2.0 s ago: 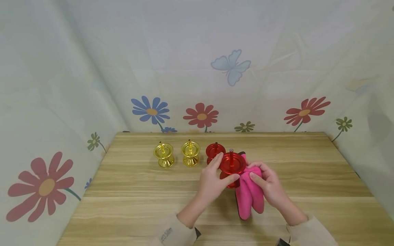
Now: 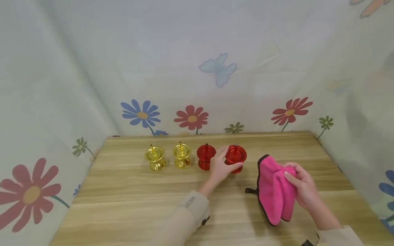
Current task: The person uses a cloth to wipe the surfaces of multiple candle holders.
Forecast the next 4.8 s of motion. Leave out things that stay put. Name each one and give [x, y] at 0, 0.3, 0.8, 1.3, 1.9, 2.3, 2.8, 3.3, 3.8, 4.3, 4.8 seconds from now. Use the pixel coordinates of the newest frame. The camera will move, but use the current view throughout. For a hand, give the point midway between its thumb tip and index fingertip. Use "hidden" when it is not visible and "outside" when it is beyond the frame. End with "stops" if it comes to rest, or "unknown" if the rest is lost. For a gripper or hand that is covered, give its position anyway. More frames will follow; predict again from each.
red metallic candle holder: [206, 156] [206, 156] [206, 156] [206, 156] [206, 156] [206, 156] [207, 157] [208, 157] [212, 163] [218, 178] [224, 183]
pink cloth with dark trim: [275, 189] [278, 190] [279, 191] [278, 191] [277, 192] [275, 192] [273, 192] [271, 192] [267, 189] [260, 179] [249, 178]
left hand: [230, 153] [234, 152] [237, 154] [235, 154] [213, 148] [203, 150] [202, 151] [204, 152] [209, 159] [217, 174] [223, 181]
right hand: [277, 169] [280, 169] [281, 170] [280, 170] [277, 170] [275, 171] [273, 171] [272, 170] [269, 167] [262, 159] [250, 160]

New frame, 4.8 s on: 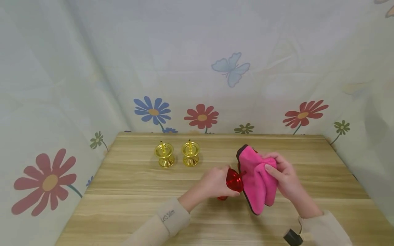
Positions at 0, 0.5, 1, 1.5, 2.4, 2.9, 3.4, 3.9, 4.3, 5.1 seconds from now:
pink cloth with dark trim: [257, 179] [250, 178] [247, 177] [249, 181] [258, 196] [258, 197] [257, 195] [254, 198] stops
left hand: [230, 181] [231, 176] [233, 172] [232, 175] [231, 180] [235, 177] [236, 179] [235, 178] stops
right hand: [258, 161] [249, 179] [246, 184] [242, 175] [236, 177] stops

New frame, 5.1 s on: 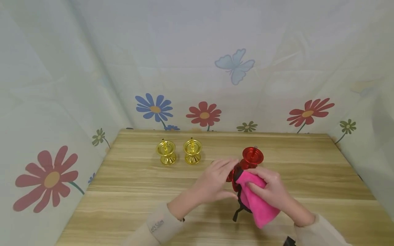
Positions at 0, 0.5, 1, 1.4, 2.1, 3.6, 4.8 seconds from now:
red metallic candle holder: [233, 178] [229, 180] [225, 182] [228, 180] [225, 181] [225, 179] [224, 187]
pink cloth with dark trim: [256, 198] [254, 200] [254, 201] [252, 199] [252, 199] [249, 196] [247, 202]
right hand: [240, 176] [237, 178] [233, 182] [235, 178] [234, 177] [234, 171] [234, 177]

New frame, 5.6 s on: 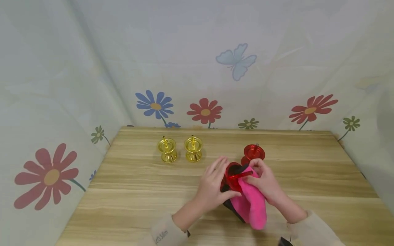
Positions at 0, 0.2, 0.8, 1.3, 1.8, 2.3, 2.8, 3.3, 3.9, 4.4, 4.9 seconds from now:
red metallic candle holder: [230, 179] [229, 181] [229, 181] [228, 188] [229, 182] [226, 192] [229, 180] [225, 191] [228, 181] [228, 195] [221, 183]
pink cloth with dark trim: [250, 198] [250, 200] [251, 201] [251, 203] [250, 200] [252, 204] [251, 198] [252, 204] [250, 200] [254, 201] [256, 178]
left hand: [232, 176] [232, 178] [231, 174] [234, 183] [229, 175] [232, 182] [230, 175] [227, 180] [230, 178] [230, 189] [219, 174]
right hand: [240, 171] [240, 173] [241, 172] [237, 177] [238, 172] [236, 178] [239, 171] [236, 179] [237, 173] [234, 178] [253, 161]

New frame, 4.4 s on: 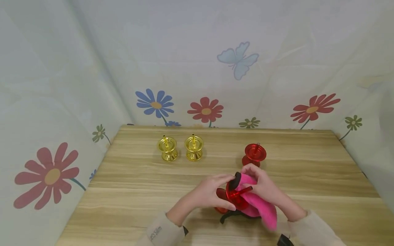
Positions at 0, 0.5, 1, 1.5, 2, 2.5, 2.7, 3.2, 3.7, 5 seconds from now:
red metallic candle holder: [229, 195] [223, 183] [223, 173] [220, 171] [220, 171] [225, 175] [225, 173] [226, 175] [227, 175] [230, 173]
pink cloth with dark trim: [255, 201] [257, 178] [248, 183] [237, 193] [236, 196] [241, 193] [243, 192] [244, 193] [245, 192] [248, 191]
left hand: [232, 189] [220, 174] [218, 164] [216, 161] [215, 161] [218, 161] [218, 161] [216, 158] [217, 160] [219, 160]
right hand: [235, 178] [255, 161] [250, 164] [237, 175] [235, 177] [240, 176] [241, 173] [242, 172] [243, 170] [245, 169]

